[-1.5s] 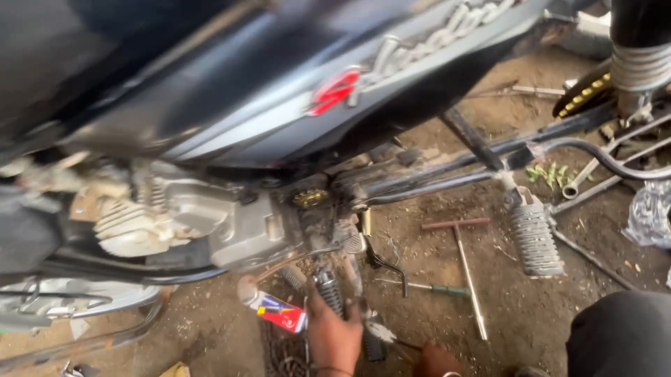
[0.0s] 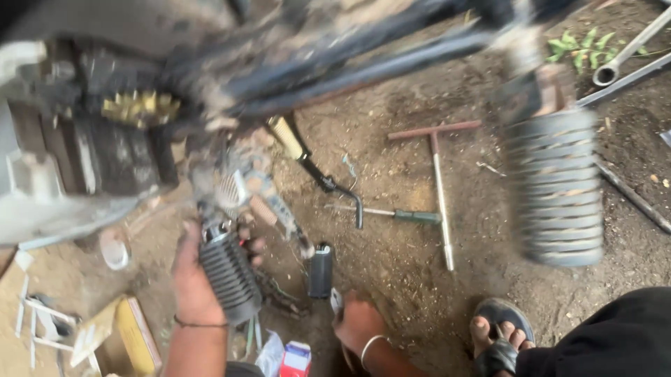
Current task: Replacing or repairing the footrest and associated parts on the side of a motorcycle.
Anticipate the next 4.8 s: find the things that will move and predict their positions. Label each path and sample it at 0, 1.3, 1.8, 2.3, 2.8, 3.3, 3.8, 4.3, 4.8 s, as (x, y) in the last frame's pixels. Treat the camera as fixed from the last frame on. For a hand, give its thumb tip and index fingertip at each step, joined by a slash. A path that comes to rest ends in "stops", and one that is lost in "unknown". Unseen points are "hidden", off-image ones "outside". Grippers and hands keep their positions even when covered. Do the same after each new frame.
black ribbed rubber footrest: (229, 274) (226, 306) (230, 309) (237, 303) (236, 302) (238, 302) (243, 302) (246, 302) (255, 298)
pliers with brown handles: (340, 318) (365, 324) (365, 324) (365, 324) (365, 324) (365, 324) (365, 324) (365, 324) hidden
left hand: (184, 229)/(229, 230) (197, 258)/(207, 230) (202, 257)/(206, 228) (208, 253)/(211, 228) (207, 251)/(214, 229) (209, 247)/(219, 234) (214, 250)/(229, 241) (213, 254)/(232, 249) (226, 249)/(239, 248)
right hand: (341, 316)/(350, 306) (358, 309)/(365, 304) (356, 299)/(363, 296) (356, 304)/(360, 284) (368, 303)/(364, 289) (372, 303)/(377, 296) (365, 304)/(374, 292) (312, 246)/(305, 237) (277, 243)/(275, 235)

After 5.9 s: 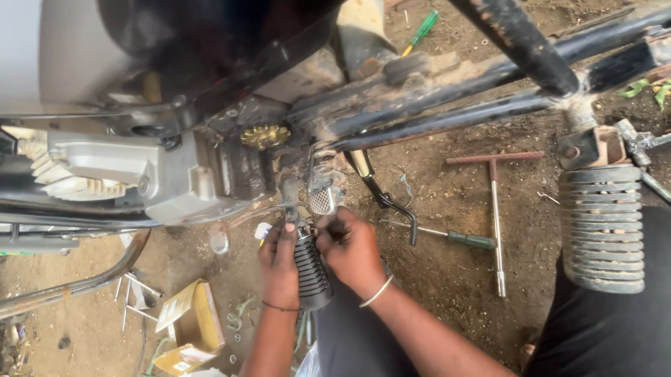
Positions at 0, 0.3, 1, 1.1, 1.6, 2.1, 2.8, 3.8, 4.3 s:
left hand: (290, 228)/(296, 221) (290, 231)/(297, 222) (291, 233)/(297, 224) (292, 233)/(298, 225) (294, 238)/(300, 228) (290, 243)/(291, 232) (283, 241)/(294, 236) (291, 219)/(294, 227) (327, 223)/(301, 227)
right hand: (320, 236)/(320, 228) (319, 237)/(323, 231) (320, 237)/(316, 231) (318, 236)/(316, 229) (322, 238)/(319, 229) (321, 236)/(322, 230) (313, 241)/(305, 230) (313, 226)/(305, 223) (316, 237)/(308, 233)

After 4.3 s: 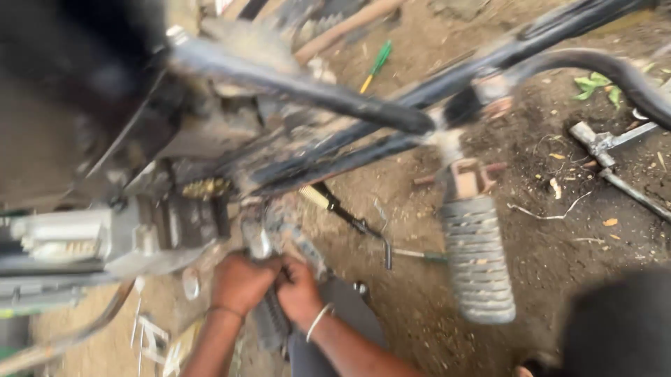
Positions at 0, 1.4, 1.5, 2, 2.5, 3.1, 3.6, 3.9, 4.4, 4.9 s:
black ribbed rubber footrest: (269, 317) (256, 323) (253, 325) (270, 309) (274, 299) (280, 303) (285, 304) (281, 301) (282, 305) (288, 306)
left hand: (278, 263)/(258, 268) (260, 272)/(228, 277) (258, 271)/(228, 276) (256, 264)/(261, 260) (257, 260)/(257, 256) (265, 266)/(262, 260) (282, 257)/(267, 266) (270, 256)/(267, 262) (273, 260)/(269, 267) (275, 267)/(264, 269)
right hand: (275, 277)/(266, 273) (275, 259)/(267, 258) (278, 257)/(268, 257) (287, 260)/(270, 262) (286, 261)/(273, 258) (286, 261)/(278, 255) (291, 252)/(282, 258) (291, 250)/(280, 259) (290, 251)/(287, 268) (293, 252)/(281, 262)

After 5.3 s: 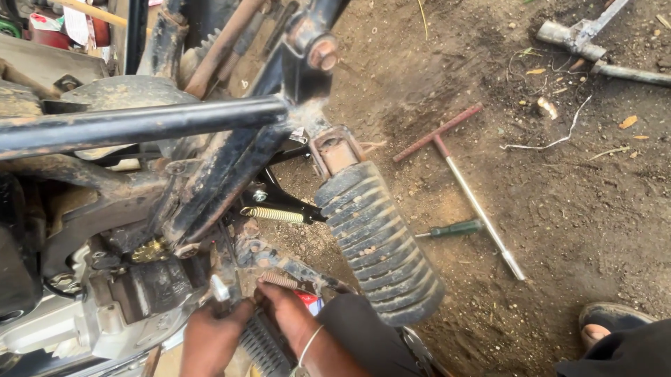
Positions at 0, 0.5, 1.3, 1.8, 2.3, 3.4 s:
black ribbed rubber footrest: (266, 346) (262, 346) (259, 347) (251, 345) (241, 355) (232, 368)
left hand: (247, 303)/(237, 308) (237, 302)/(230, 310) (235, 297)/(227, 299) (228, 295)/(224, 299) (222, 300)/(217, 302) (187, 330)/(193, 324)
right hand: (262, 281)/(257, 300) (259, 282)/(248, 295) (244, 280)/(238, 296) (236, 284)/(224, 297) (242, 287)/(232, 303) (233, 316)/(231, 319)

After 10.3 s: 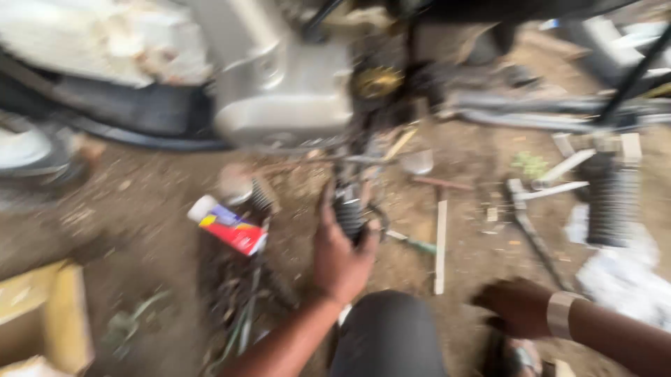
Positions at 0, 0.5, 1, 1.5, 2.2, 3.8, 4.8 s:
black ribbed rubber footrest: (349, 213) (329, 214) (267, 213) (228, 228) (328, 193) (493, 231) (493, 231)
pliers with brown handles: (340, 314) (340, 314) (340, 314) (340, 314) (340, 314) (568, 233) outside
left hand: (370, 226)/(328, 181) (343, 226)/(309, 182) (292, 232)/(271, 207) (275, 238)/(235, 227) (357, 205)/(324, 191) (621, 214)/(571, 174) (610, 214)/(590, 168)
right hand: (483, 325)/(468, 304) (613, 223)/(565, 221) (610, 202)/(582, 189) (631, 181)/(621, 177) (571, 190)/(557, 183) (580, 270)/(564, 245) outside/(668, 200)

